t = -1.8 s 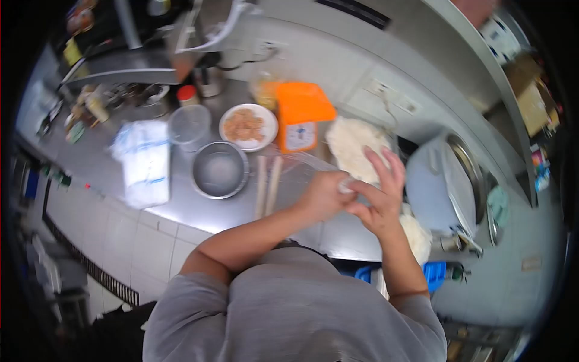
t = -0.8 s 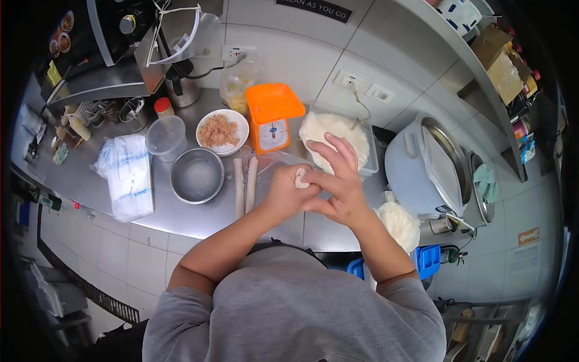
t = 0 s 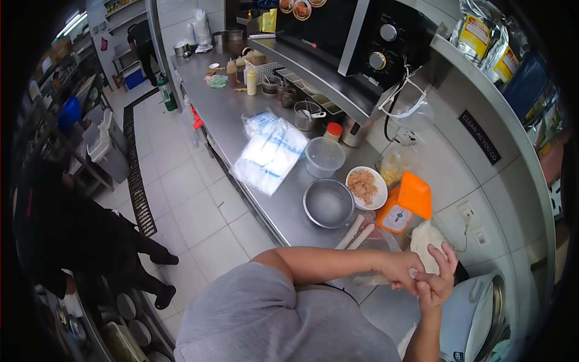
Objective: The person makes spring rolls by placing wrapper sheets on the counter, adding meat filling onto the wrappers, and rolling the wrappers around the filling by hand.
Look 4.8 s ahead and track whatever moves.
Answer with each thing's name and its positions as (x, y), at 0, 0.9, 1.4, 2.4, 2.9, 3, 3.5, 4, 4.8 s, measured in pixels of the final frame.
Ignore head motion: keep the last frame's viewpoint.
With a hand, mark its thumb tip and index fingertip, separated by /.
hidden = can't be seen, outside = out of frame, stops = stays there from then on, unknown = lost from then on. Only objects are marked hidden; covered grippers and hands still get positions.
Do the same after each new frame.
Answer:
spring roll: (415, 273) (395, 276) (372, 256) (363, 246) stops
clear plastic bag: hidden hidden hidden (270, 157) (274, 152) (279, 154) (297, 158) (395, 291) (380, 285)
left hand: (414, 295)/(410, 290) (411, 233)/(406, 234) (344, 240)/(349, 228) (269, 169)/(268, 159) (274, 156)/(270, 151) (283, 154)/(277, 149) (287, 163)/(282, 157) (350, 189)/(353, 170) (376, 262)/(381, 256)
right hand: (415, 283)/(417, 275) (401, 285)/(390, 286) (359, 268)/(365, 264) (387, 269)/(390, 264) (290, 170)/(294, 158) (282, 163)/(287, 152) (306, 158)/(307, 155) (439, 274)/(436, 275) (395, 301)/(400, 301)

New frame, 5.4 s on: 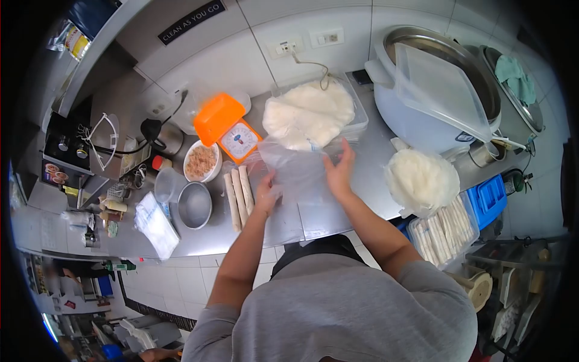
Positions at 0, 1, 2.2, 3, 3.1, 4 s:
spring roll: (233, 202) (233, 202) (233, 200) (307, 206) stops
clear plastic bag: (300, 174) (299, 193) (301, 188) (302, 189) (302, 189) (302, 184)
left hand: (281, 189)/(275, 171) (272, 207)/(266, 184) (239, 210)/(230, 208) (288, 218)/(292, 206) (288, 224)/(293, 210) (285, 209)/(284, 201)
right hand: (324, 158)/(343, 141) (331, 143)/(335, 140) (314, 206)/(311, 196) (327, 204)/(325, 198) (334, 208)/(330, 201) (325, 209)/(321, 200)

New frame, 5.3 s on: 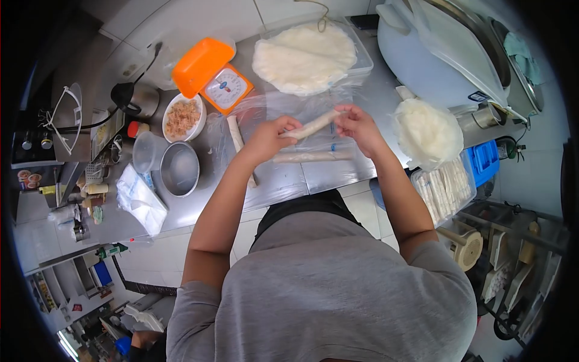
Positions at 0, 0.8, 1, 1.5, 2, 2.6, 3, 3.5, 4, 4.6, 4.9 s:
spring roll: (239, 145) (239, 145) (239, 145) (240, 152) (313, 125) (319, 143) (315, 144) (315, 139) (446, 234) hidden hidden
spring roll: (309, 157) (311, 163) (312, 153) (303, 150) (321, 154) (321, 154) (309, 158) (315, 154) (448, 245) hidden hidden
spring roll: (309, 128) (312, 156) (312, 149) (303, 143) (322, 146) (322, 146) (311, 152) (315, 151) (450, 241) hidden hidden
clear plastic bag: (308, 131) (313, 132) (313, 129) (310, 129) (321, 139) (325, 132) (312, 151) (315, 146) (449, 240) (456, 177) (462, 174)
left hand: (295, 142)/(298, 126) (295, 170)/(295, 154) (291, 151)/(291, 144) (238, 143)/(226, 141) (322, 133)/(324, 119) (308, 114)/(313, 101) (287, 167)/(287, 158) (290, 144)/(299, 136) (355, 174)/(358, 168) (419, 186)/(416, 182) (397, 171)/(395, 164)
right hand: (337, 120)/(335, 109) (340, 170)/(336, 156) (344, 155)/(342, 145) (339, 140)/(338, 128) (338, 127)/(336, 118) (343, 122)/(343, 113) (334, 178)/(333, 166) (337, 165)/(334, 146) (460, 242)/(460, 237) (465, 188)/(465, 185) (465, 182)/(466, 177)

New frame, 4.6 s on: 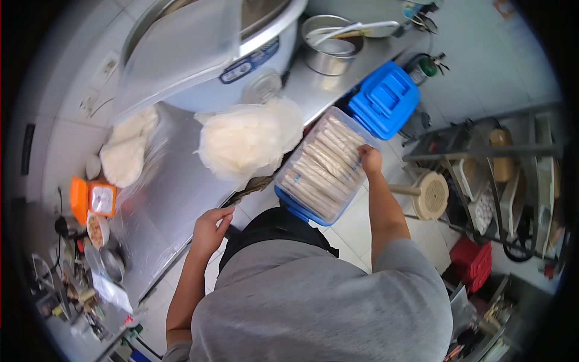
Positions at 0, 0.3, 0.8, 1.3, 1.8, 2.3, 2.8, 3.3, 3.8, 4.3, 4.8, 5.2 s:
single round wrapper sheet: hidden hidden hidden hidden (121, 150) (99, 148) (119, 147) (111, 163) (118, 154) (110, 139) (51, 99) (110, 201)
stack of wrapper sheets: (127, 149) (127, 149) (127, 149) (127, 149) (124, 149) (127, 150) (117, 142) (109, 158) (118, 153) (120, 160) (112, 141) (120, 143)
left hand: (230, 216)/(231, 210) (203, 213)/(201, 206) (123, 181)/(130, 181) (120, 186)/(124, 183) (122, 183)/(125, 180) (122, 181)/(121, 179) (114, 175)/(118, 172) (98, 191)/(109, 174) (115, 184)/(120, 177) (109, 178)/(109, 172) (97, 154)/(98, 147) (100, 200)/(96, 189)
right hand: (361, 152)/(360, 148) (344, 152)/(341, 146) (168, 206)/(168, 200) (126, 184)/(125, 174) (122, 174)/(125, 170) (81, 133)/(84, 131) (124, 173)/(120, 162) (111, 192)/(112, 184) (119, 185)/(119, 177) (95, 130)/(98, 129) unknown

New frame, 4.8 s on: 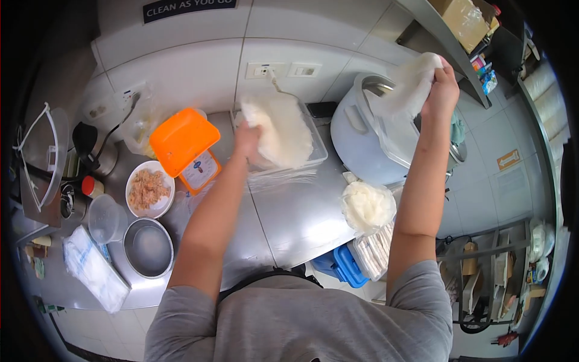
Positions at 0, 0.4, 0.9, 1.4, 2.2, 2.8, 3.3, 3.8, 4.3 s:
single round wrapper sheet: (405, 95) (321, 193) (272, 223) (268, 226) stops
handful of meat filling: hidden hidden hidden hidden hidden (149, 198) (159, 207) (248, 210) (273, 238)
left hand: (260, 127)/(256, 120) (249, 173)/(240, 157) (252, 248)/(256, 237) (226, 268)/(225, 252) (172, 294)/(163, 283) (170, 302)/(165, 293) (181, 304)/(176, 295) (230, 270)/(217, 255) (267, 245)/(263, 235)
right hand: (434, 64)/(433, 54) (331, 162)/(318, 158) (299, 218)/(298, 209) (213, 223)/(208, 211) (157, 186)/(156, 177) (169, 201)/(149, 194) (168, 207)/(165, 207) (250, 217)/(243, 202) (270, 245)/(263, 232)

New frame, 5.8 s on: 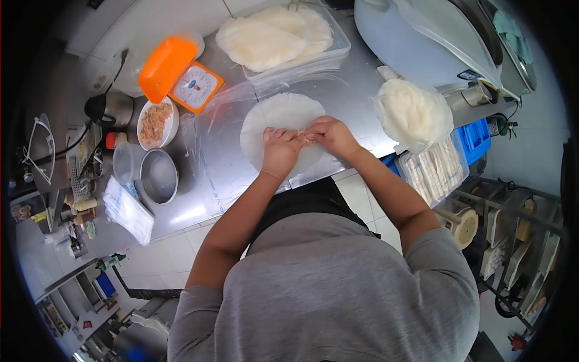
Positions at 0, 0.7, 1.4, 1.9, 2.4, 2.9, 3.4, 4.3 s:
handful of meat filling: (306, 138) (288, 150) (263, 151) (251, 156) (190, 182) (190, 182) (261, 149) (321, 138)
left hand: (304, 145)/(302, 136) (285, 155)/(281, 140) (262, 163)/(260, 151) (256, 161)/(253, 151) (223, 191)/(216, 177) (208, 194)/(203, 181) (287, 156)/(284, 142) (304, 151)/(304, 141)
right hand: (312, 140)/(309, 135) (289, 151)/(284, 145) (270, 160)/(257, 142) (268, 160)/(259, 150) (173, 123)/(159, 116) (178, 131)/(173, 132) (292, 151)/(275, 130) (322, 146)/(310, 120)

